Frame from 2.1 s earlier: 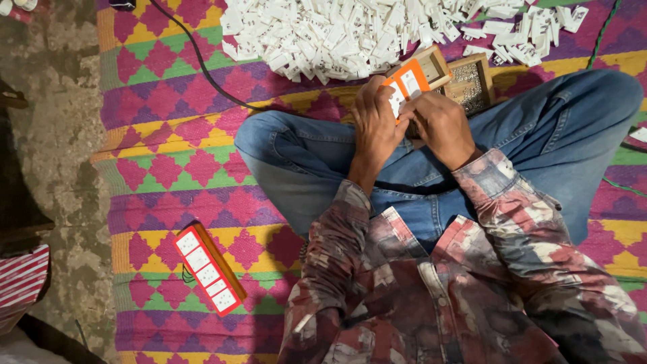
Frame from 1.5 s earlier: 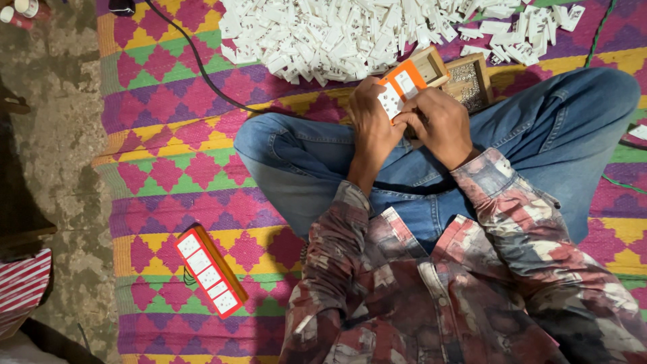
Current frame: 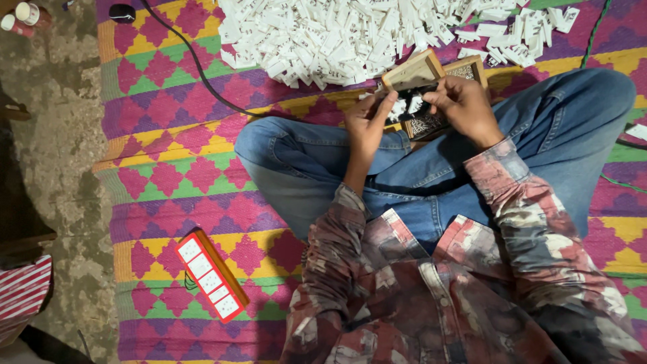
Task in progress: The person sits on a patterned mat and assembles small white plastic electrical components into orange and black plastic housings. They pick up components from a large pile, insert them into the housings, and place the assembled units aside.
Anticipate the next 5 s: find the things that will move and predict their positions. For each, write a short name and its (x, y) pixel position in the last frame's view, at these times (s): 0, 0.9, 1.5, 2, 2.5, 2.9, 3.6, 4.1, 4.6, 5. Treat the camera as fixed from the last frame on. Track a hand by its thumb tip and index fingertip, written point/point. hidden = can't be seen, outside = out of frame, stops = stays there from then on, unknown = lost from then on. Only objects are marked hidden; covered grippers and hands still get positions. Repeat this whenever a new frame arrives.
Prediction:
orange and black switch plate with white socket and switch: (410, 104) (377, 96) (375, 96) (376, 96) (380, 94) (386, 97) (401, 117) stops
left hand: (392, 96)/(391, 95) (355, 79)/(359, 85) (354, 78)/(362, 83) (355, 79)/(363, 88) (358, 77)/(367, 81) (368, 74)/(372, 84) (390, 92)/(382, 108) (399, 90)/(389, 104) (406, 93)/(393, 106) (405, 88)/(390, 103)
right hand: (428, 92)/(433, 98) (457, 81)/(454, 74) (444, 77)/(451, 77) (448, 76)/(454, 75) (447, 79)/(454, 77) (443, 79)/(453, 75) (418, 108)/(418, 101) (407, 109)/(407, 104) (411, 108)/(410, 104) (412, 106)/(415, 101)

